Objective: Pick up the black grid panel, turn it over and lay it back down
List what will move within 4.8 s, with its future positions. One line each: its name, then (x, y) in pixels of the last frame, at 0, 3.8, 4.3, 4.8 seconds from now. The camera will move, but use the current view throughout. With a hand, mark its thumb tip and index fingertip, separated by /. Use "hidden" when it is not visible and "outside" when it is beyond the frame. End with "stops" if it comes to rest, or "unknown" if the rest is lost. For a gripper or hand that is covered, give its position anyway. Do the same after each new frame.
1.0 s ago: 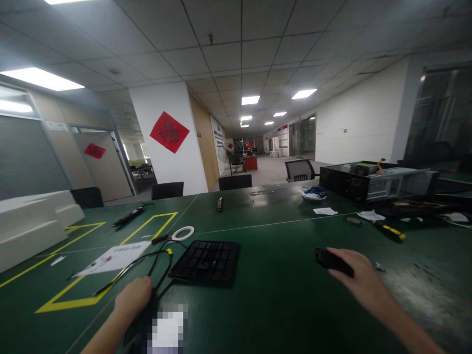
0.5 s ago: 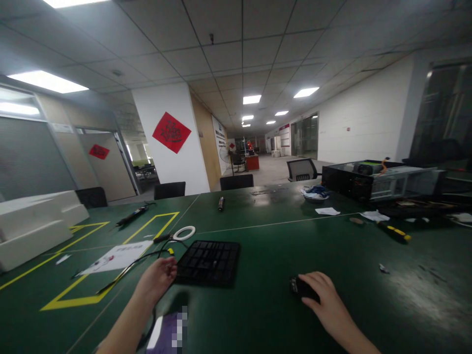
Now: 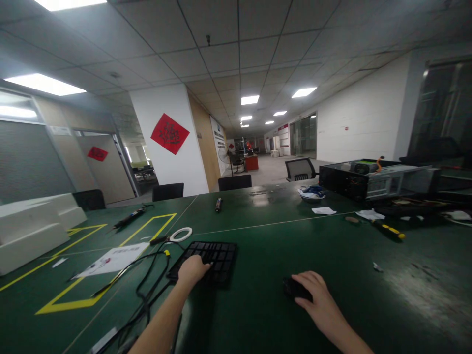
black grid panel: (206, 263) (300, 300) (300, 299) (296, 300)
left hand: (210, 265)/(205, 267) (272, 300)/(278, 296) (266, 284)/(266, 286) (277, 302)/(269, 284)
right hand: (301, 299)/(293, 278) (305, 288)/(297, 287) unknown

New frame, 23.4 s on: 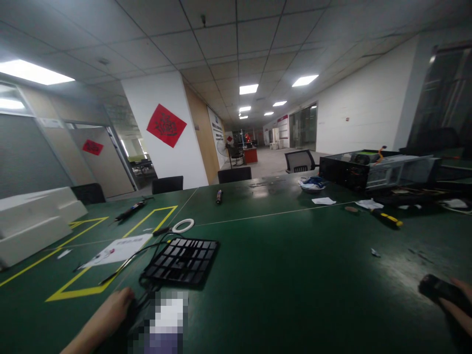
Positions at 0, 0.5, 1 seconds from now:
small black handheld device: hidden (344, 255) (302, 279)
left hand: (131, 299)/(130, 300) (170, 255)/(171, 260) (190, 259)/(184, 265)

